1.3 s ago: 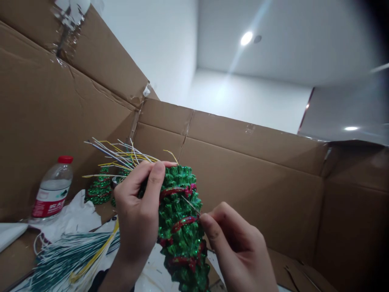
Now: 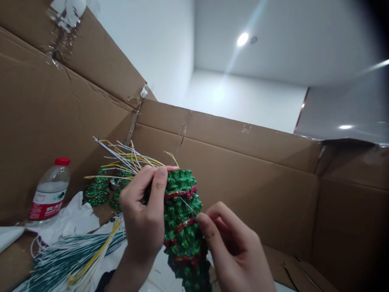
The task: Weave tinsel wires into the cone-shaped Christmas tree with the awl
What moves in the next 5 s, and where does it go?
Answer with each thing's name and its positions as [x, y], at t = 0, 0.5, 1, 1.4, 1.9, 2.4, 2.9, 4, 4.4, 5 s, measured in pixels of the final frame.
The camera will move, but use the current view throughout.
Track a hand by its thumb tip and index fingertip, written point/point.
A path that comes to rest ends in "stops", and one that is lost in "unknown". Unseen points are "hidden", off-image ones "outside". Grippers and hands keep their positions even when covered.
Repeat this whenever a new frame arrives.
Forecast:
green cone Christmas tree with red garland and wires: [184, 229] [179, 229] [181, 230] [181, 228] [179, 227] [180, 228] [172, 207] [181, 218] [186, 221] [184, 221]
wooden-handled metal awl: [207, 225] [212, 230] [214, 231] [210, 226] [210, 227] [210, 232] [191, 217] [209, 219] [207, 216] [199, 211]
left hand: [166, 168]/[178, 170] [165, 166]/[177, 168] [166, 168]/[179, 170] [166, 168]/[177, 171] [167, 167]/[178, 170] [169, 169]/[179, 170] [152, 164]/[165, 165] [170, 173]/[182, 172] [176, 173]/[189, 175] [177, 174]/[186, 175]
right hand: [200, 214]/[204, 244] [204, 221]/[197, 237] [203, 220]/[198, 242] [197, 215]/[196, 239] [199, 218]/[193, 237] [199, 227]/[192, 241] [188, 209]/[181, 224] [193, 213]/[186, 210] [197, 214]/[186, 210] [201, 205]/[190, 205]

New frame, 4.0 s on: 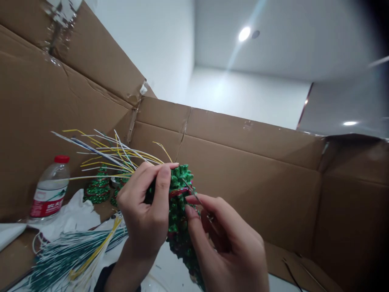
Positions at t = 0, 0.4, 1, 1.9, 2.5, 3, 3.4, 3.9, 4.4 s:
green cone Christmas tree with red garland and wires: [179, 214] [184, 218] [182, 217] [176, 209] [176, 203] [176, 202] [178, 211] [171, 223] [176, 229]
wooden-handled metal awl: [208, 215] [206, 213] [198, 208] [195, 207] [196, 205] [195, 205] [231, 202] [237, 206] [268, 207]
left hand: [168, 169]/[180, 167] [174, 169]/[187, 171] [175, 170]/[185, 171] [170, 167]/[179, 170] [169, 169]/[180, 167] [169, 169]/[179, 166] [161, 166]/[175, 165] [157, 159]/[168, 161] [167, 159]/[178, 164]
right hand: [192, 209]/[184, 206] [196, 211]/[185, 207] [200, 201]/[189, 201] [191, 203]/[183, 198] [192, 202]/[185, 197] [191, 202]/[184, 197] [216, 189]/[215, 193] [221, 196]/[220, 190] [273, 202]/[257, 194]

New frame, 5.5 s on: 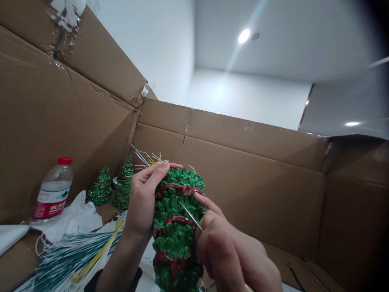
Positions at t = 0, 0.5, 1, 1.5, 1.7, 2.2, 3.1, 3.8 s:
wooden-handled metal awl: [205, 235] [205, 239] [213, 229] [241, 258] [241, 254] [227, 244] [234, 247] [236, 247]
left hand: [173, 161]/[182, 165] [173, 161]/[181, 165] [182, 166]/[190, 171] [183, 165]/[188, 171] [183, 167]/[189, 173] stops
right hand: [218, 225]/[202, 283] [209, 244]/[193, 275] [206, 258]/[203, 268] [221, 234]/[216, 259] [260, 237]/[224, 270] [248, 237]/[215, 256] [262, 235]/[222, 257] [260, 227]/[221, 250]

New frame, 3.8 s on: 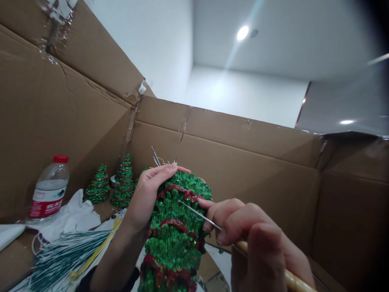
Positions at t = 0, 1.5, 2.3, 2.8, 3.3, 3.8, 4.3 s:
green cone Christmas tree with red garland and wires: [176, 233] outside outside outside outside stops
wooden-handled metal awl: [238, 243] outside outside outside outside outside outside
left hand: [182, 166]/[191, 172] [179, 249]/[180, 262] [173, 254]/[175, 262] [169, 251]/[173, 261] stops
right hand: [263, 223]/[223, 247] outside outside outside outside outside outside

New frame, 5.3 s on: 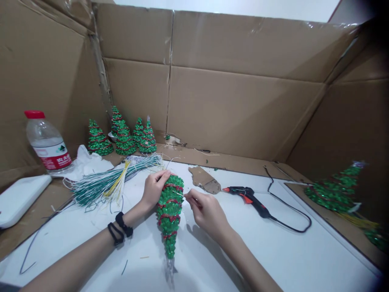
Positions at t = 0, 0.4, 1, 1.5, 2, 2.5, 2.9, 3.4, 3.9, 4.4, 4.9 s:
right hand: [192, 201]/[186, 204] [186, 201]/[183, 206] [183, 200]/[181, 208] [188, 199]/[186, 203] [188, 200]/[184, 204] [187, 205]/[174, 191] [184, 205]/[173, 191] [185, 204]/[173, 192] stops

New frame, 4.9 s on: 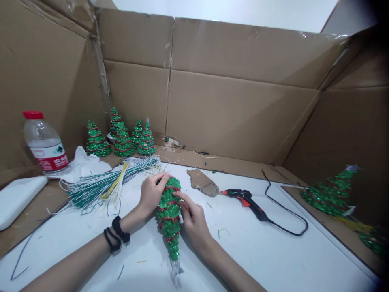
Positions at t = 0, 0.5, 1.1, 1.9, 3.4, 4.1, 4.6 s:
right hand: [182, 204]/[172, 196] [182, 205]/[172, 196] [183, 206]/[172, 196] [183, 206]/[172, 198] [185, 201]/[178, 192] [188, 210]/[173, 195] [186, 210]/[172, 194]

